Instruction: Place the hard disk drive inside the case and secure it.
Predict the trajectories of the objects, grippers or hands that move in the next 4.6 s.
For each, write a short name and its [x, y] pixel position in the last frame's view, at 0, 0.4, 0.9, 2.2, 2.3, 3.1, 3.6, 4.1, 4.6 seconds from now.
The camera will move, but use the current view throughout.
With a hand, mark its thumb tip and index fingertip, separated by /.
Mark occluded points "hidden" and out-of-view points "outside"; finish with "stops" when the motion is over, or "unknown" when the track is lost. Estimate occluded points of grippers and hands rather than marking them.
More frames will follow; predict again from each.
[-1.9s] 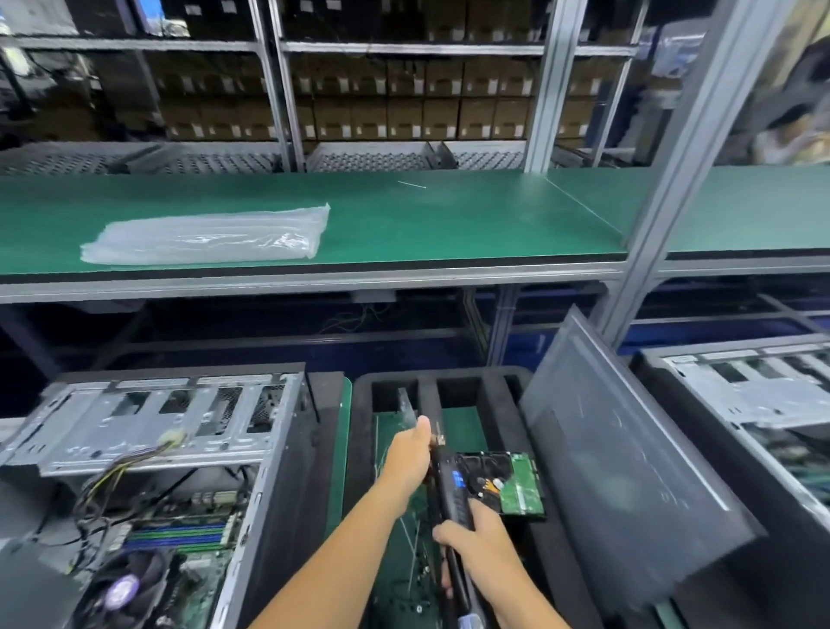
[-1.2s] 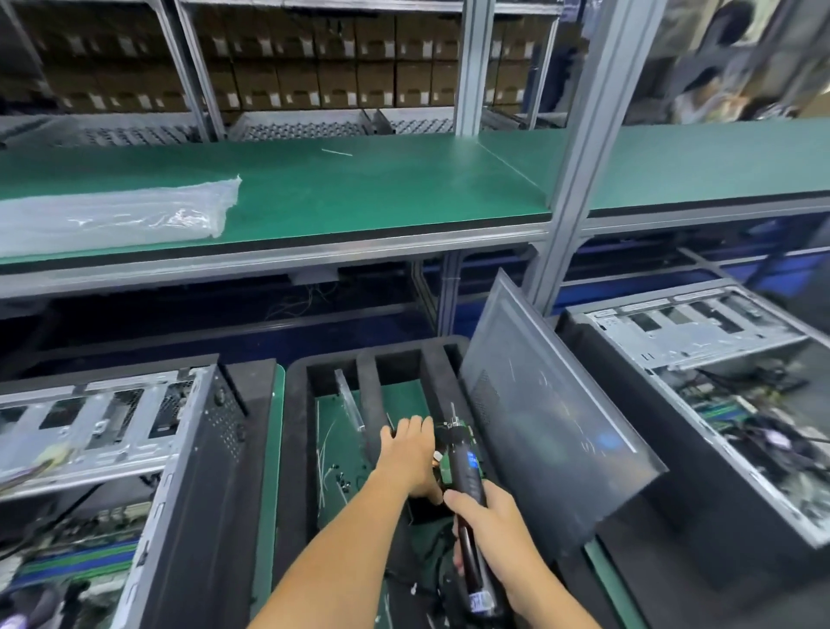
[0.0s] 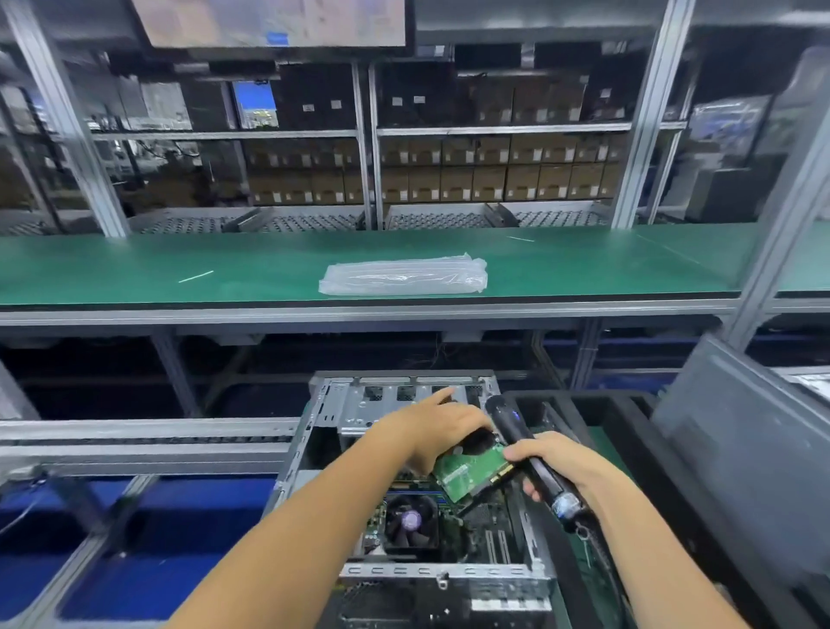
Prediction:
hard disk drive with green circuit board: [469, 464] [455, 461] [448, 416] [468, 465] [470, 462] [469, 439] [459, 431] [451, 412] [447, 409]
black corded electric screwdriver: [532, 457] [518, 460] [500, 441] [510, 435] stops
left hand: [428, 457]/[491, 421] [421, 449]/[488, 420] [443, 402]/[427, 416] [453, 453]/[450, 455] [454, 449]/[451, 453] [460, 452]/[461, 443] [463, 468]/[442, 448] [458, 454]/[453, 444] [442, 444]/[441, 463]
right hand: [500, 457]/[508, 465] [491, 462]/[497, 467] [475, 439]/[482, 442] [490, 423]/[497, 434] stops

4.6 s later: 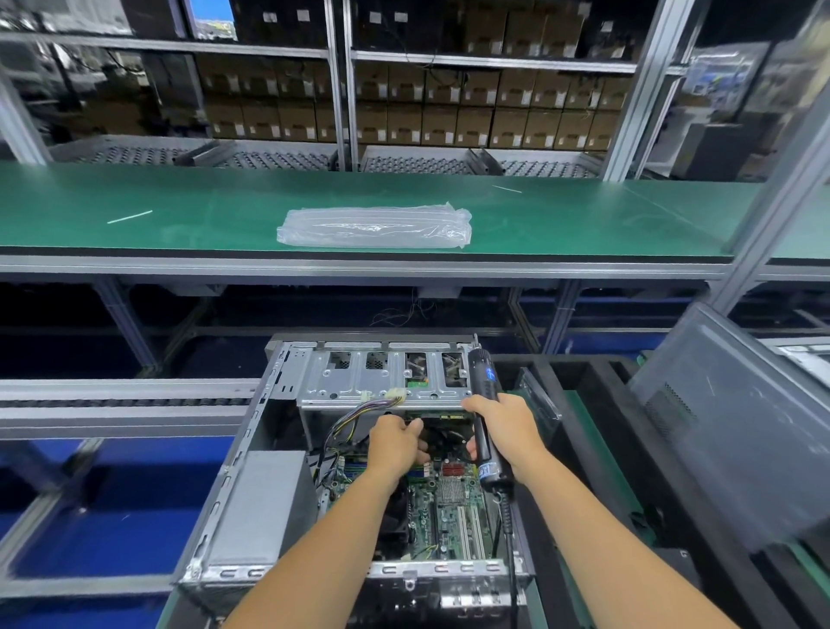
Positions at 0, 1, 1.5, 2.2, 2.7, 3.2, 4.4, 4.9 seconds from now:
black corded electric screwdriver: [488, 415] [485, 417] [484, 419] [477, 411] [467, 406] stops
yellow and black power cable bundle: [350, 416] [373, 437] [384, 423] [392, 430] [391, 436] [337, 443] stops
left hand: [416, 419]/[414, 440] [392, 457]/[382, 458] [379, 452]/[400, 430] [385, 431]/[380, 437] [389, 435]/[386, 435] [392, 431]/[382, 433] [397, 434]/[399, 432] [403, 437]/[396, 437]
right hand: [464, 402]/[471, 409] [463, 407]/[472, 415] [461, 406]/[473, 412] [452, 401]/[467, 407] [441, 396]/[467, 402] stops

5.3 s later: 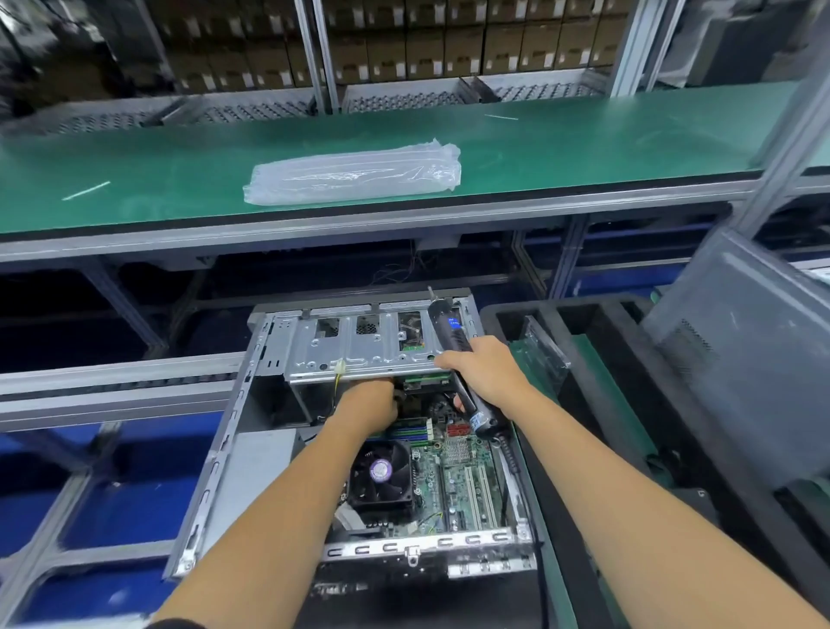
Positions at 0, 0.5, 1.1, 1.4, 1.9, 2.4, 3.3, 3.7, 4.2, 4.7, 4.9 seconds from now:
yellow and black power cable bundle: [337, 386] [328, 389] [335, 408] [336, 404] [369, 394] [383, 395] [388, 394] stops
left hand: [389, 398]/[383, 402] [389, 401]/[381, 402] [404, 403]/[389, 412] [402, 399]/[392, 404] [358, 364]/[340, 381] [367, 410]/[364, 408] [366, 401]/[365, 410] [366, 399]/[371, 392] [371, 398]/[376, 390] stops
right hand: [436, 359]/[467, 362] [432, 360]/[461, 363] [436, 360]/[461, 364] [438, 360]/[464, 362] [431, 361]/[456, 362] [431, 363]/[450, 365] [432, 360]/[456, 362] [434, 361]/[458, 366] stops

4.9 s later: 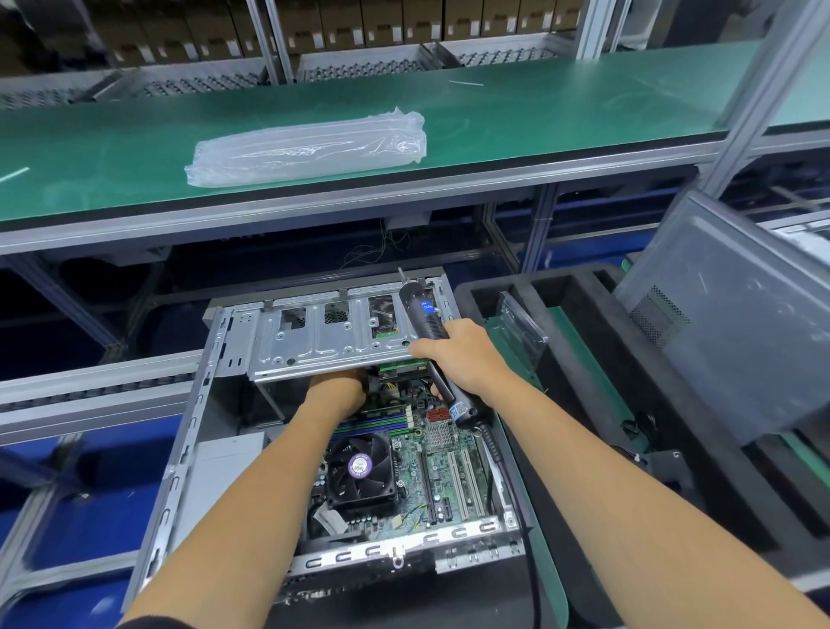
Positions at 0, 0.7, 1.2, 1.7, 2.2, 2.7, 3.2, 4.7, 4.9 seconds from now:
black corded electric screwdriver: [440, 353] [440, 355] [529, 380] [656, 400] [660, 412] [636, 397] [621, 384] [609, 369] [617, 366]
yellow and black power cable bundle: [372, 383] [372, 375] [341, 389] stops
left hand: [354, 387]/[357, 383] [368, 402]/[365, 403] [480, 346]/[485, 362] [601, 363]/[604, 371] [552, 426]/[554, 426] [548, 424]/[551, 423] [553, 389]/[555, 395] [560, 443]/[558, 440] [571, 431]/[566, 429]
right hand: [412, 348]/[441, 350] [411, 350]/[444, 351] [491, 358]/[499, 376] [623, 385]/[634, 397] [628, 396]/[637, 405] [608, 386]/[617, 392] [600, 375]/[603, 374] [596, 362]/[586, 336] [603, 358]/[593, 331]

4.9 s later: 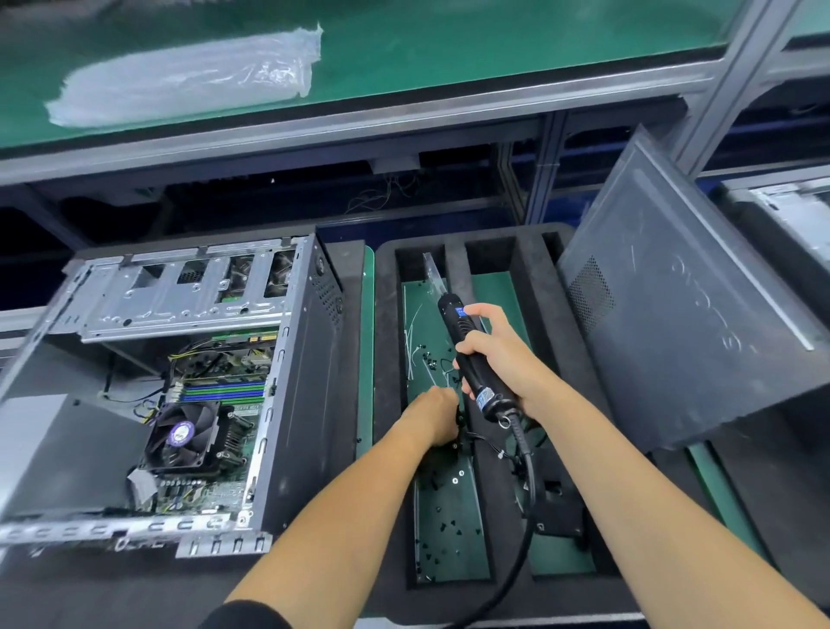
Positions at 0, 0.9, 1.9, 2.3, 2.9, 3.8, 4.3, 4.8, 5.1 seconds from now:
black corded electric screwdriver: [475, 357] [437, 287] [502, 295] [475, 195] [258, 201] [108, 114] [104, 73] [117, 83] [126, 118]
small screw: hidden hidden hidden hidden hidden [293, 307] [227, 264] [198, 247] [152, 257]
left hand: [447, 418]/[449, 414] [418, 357]/[413, 351] [448, 461]/[445, 455] [423, 328]/[421, 334] [308, 281]/[304, 288] [279, 299]/[283, 294] [212, 242]/[215, 247] [197, 258]/[201, 253] [195, 262]/[193, 259]
right hand: [458, 346]/[458, 313] [404, 295]/[408, 276] [473, 286]/[476, 326] [455, 176]/[445, 175] [202, 188]/[234, 178] outside/[30, 20] outside [57, 44]/[86, 44] [76, 82]/[100, 87]

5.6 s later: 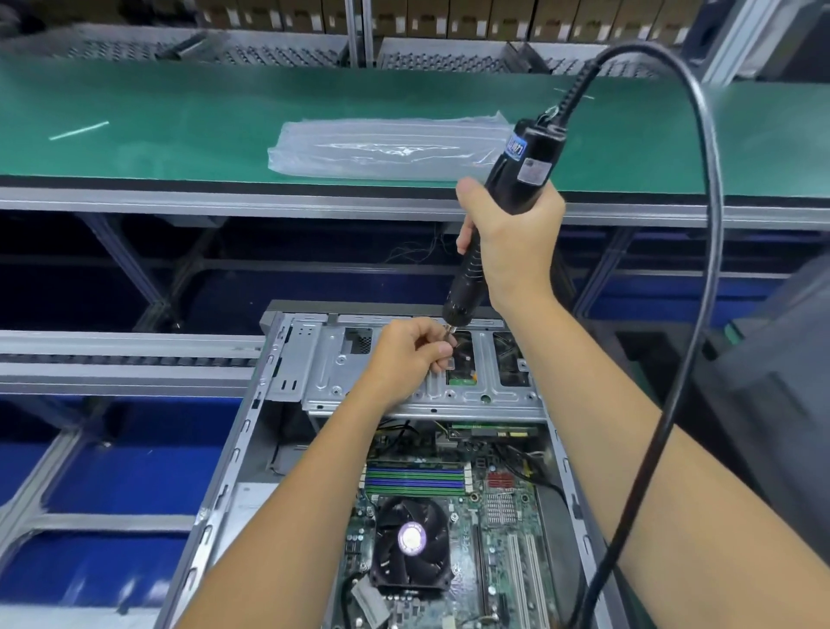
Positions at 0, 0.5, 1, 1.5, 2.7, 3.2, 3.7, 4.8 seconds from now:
black corded electric screwdriver: [502, 220] [499, 224] [497, 243] [490, 244] [469, 257] [473, 257] [548, 234] [494, 256]
small screw: [444, 342] [452, 339] [458, 353] [456, 353] [450, 361] [451, 361] hidden hidden
left hand: [441, 347]/[449, 349] [444, 348]/[452, 352] [454, 359]/[450, 353] [447, 356]/[451, 354] [441, 354]/[445, 354] [441, 356]/[448, 355] [452, 356]/[455, 361] [451, 357]/[451, 354]
right hand: [462, 181]/[489, 197] [454, 193]/[483, 204] [456, 218]/[481, 226] [452, 218]/[472, 224] [426, 240]/[443, 251] [429, 239]/[448, 252] [502, 198]/[528, 218] [455, 226]/[469, 244]

